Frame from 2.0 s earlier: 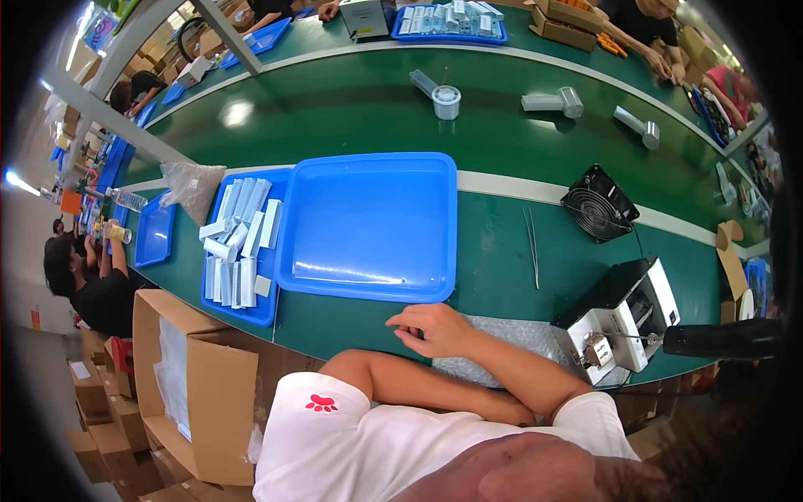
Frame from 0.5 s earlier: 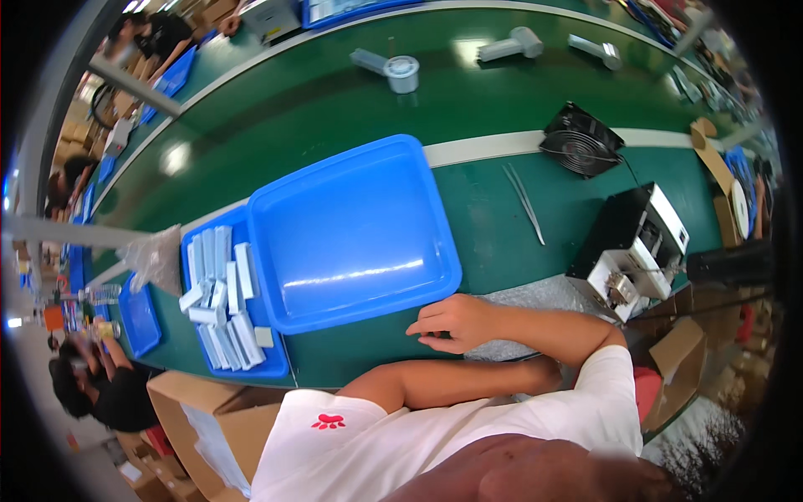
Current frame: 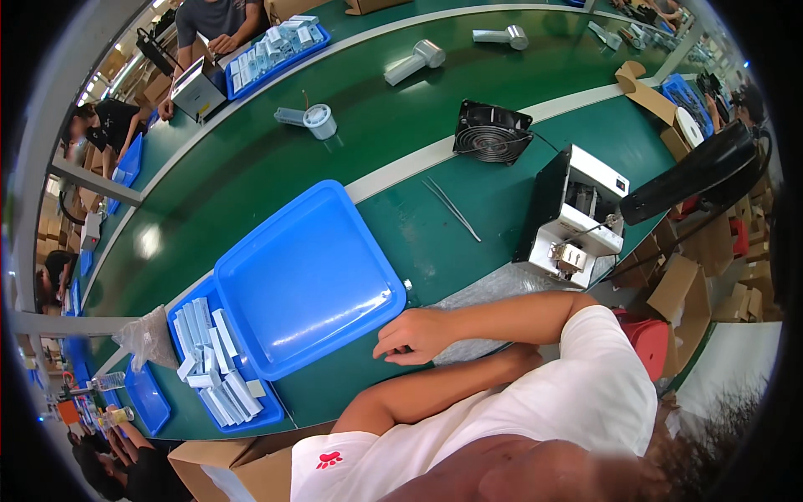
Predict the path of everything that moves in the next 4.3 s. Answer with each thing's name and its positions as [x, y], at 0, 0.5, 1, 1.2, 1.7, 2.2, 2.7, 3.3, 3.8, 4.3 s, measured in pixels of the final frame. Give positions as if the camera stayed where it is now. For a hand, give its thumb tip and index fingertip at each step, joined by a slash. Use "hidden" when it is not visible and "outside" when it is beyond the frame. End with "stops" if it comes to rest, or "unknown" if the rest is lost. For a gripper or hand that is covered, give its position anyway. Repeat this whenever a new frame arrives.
left hand: [533, 376]/[529, 374] [522, 384]/[520, 381] [519, 386]/[519, 383] [522, 386]/[522, 381] [528, 378]/[529, 372] [533, 373]/[536, 365] [525, 377]/[529, 368] [535, 367]/[539, 357] [540, 364]/[545, 353] [534, 362]/[542, 344]

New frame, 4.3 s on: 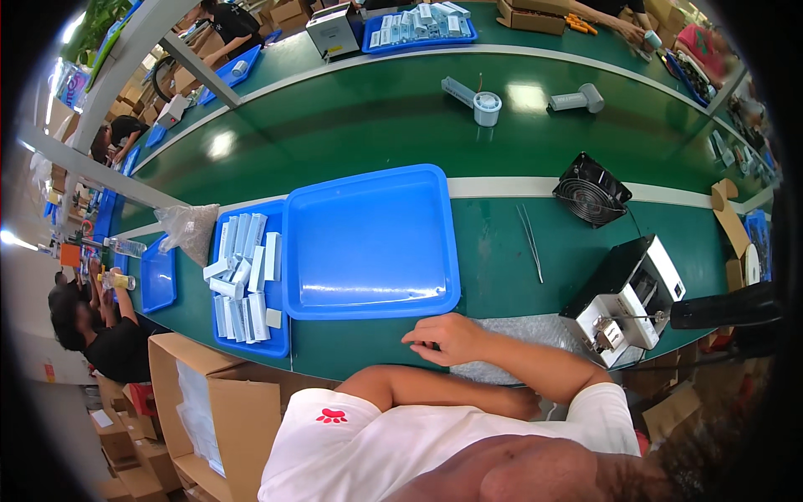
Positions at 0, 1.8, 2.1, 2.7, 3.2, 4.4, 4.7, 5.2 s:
left hand: [526, 416]/[540, 403] [524, 424]/[530, 414] [517, 423]/[519, 416] [519, 422]/[527, 414] [526, 434]/[528, 431] [543, 427]/[544, 422] [541, 430]/[544, 423] [537, 425]/[536, 417]

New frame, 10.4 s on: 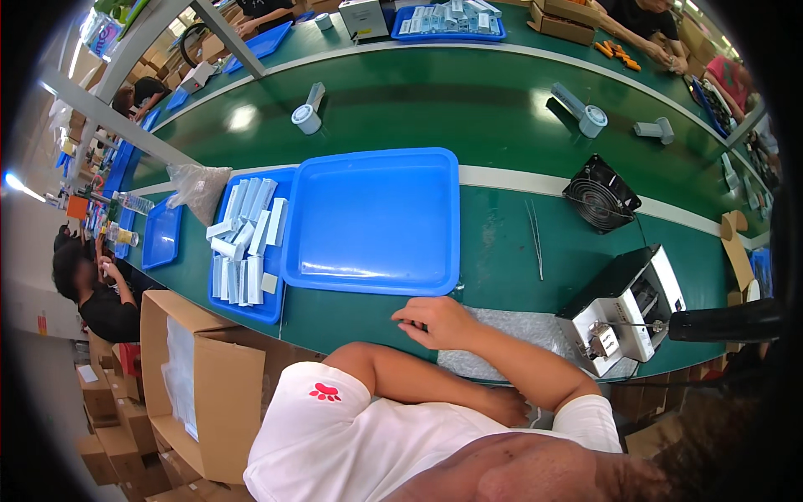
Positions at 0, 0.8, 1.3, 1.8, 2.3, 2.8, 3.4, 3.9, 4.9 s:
light blue handheld fan housing: [309, 112] [309, 112] [318, 103] [370, 116] [442, 246] [548, 350] [547, 359] [536, 357] [522, 371]
black electric screwdriver: [725, 323] [725, 323] [725, 323] [725, 323] [725, 323] [700, 313] [699, 347] [661, 346] [680, 347]
left hand: [508, 428]/[512, 421] [497, 260]/[510, 251] [329, 116]/[307, 104] [376, 142]/[360, 113] [403, 227]/[420, 230] [507, 314]/[517, 315] [515, 330]/[523, 329] stops
right hand: [403, 327]/[397, 321] [410, 326]/[405, 320] [409, 329]/[401, 323] [405, 327]/[401, 321] [418, 352]/[411, 341] [748, 306]/[758, 300] [735, 377]/[733, 309] [706, 432]/[709, 297] [707, 398]/[709, 291]

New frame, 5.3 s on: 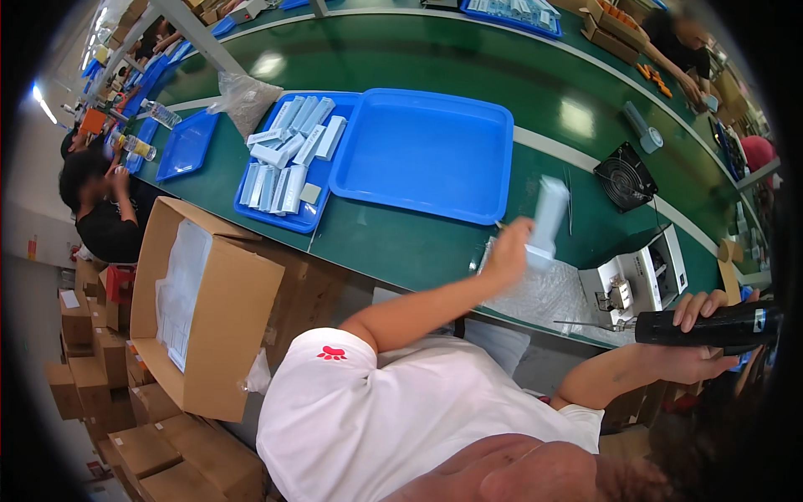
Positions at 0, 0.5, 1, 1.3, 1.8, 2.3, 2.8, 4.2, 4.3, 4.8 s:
light blue handheld fan housing: [543, 232] [388, 70] [539, 280] [539, 297] [545, 299] stops
black electric screwdriver: [703, 328] [705, 336] [701, 285] [695, 312] [664, 316] [659, 316] [659, 336] [667, 314] [666, 314] [657, 320]
left hand: [524, 227]/[535, 236] [387, 74]/[403, 63] [535, 268]/[543, 270] [537, 279]/[546, 279] stops
right hand: [730, 373]/[743, 284] [743, 366]/[747, 279] [753, 295]/[750, 265] [730, 336]/[722, 282] [714, 381]/[713, 286] [709, 377]/[699, 288] [690, 389]/[711, 296] [706, 399]/[702, 279] [703, 398]/[701, 278] [697, 395]/[681, 290]

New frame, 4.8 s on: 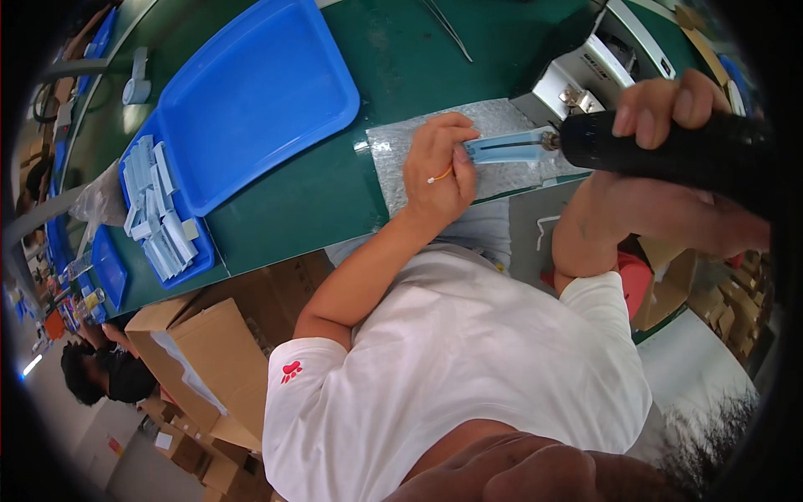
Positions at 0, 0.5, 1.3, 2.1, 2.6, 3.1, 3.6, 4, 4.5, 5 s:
light blue handheld fan housing: [493, 149] [501, 120] outside outside outside outside outside hidden hidden hidden
light blue handheld fan housing: [137, 83] [137, 83] [137, 83] [146, 64] [167, 17] [447, 70] [486, 107] [493, 119] [493, 121] [494, 126]
black electric screwdriver: [665, 148] [721, 150] [725, 67] hidden hidden hidden [714, 104] [707, 123] [679, 74] [673, 93]
left hand: [458, 144]/[471, 135] [458, 122]/[467, 114] outside [160, 63]/[146, 64] [154, 22]/[164, 21] [404, 74]/[412, 69] [451, 117]/[451, 105] [465, 128]/[471, 114] [464, 130]/[472, 117] [461, 134]/[469, 121]

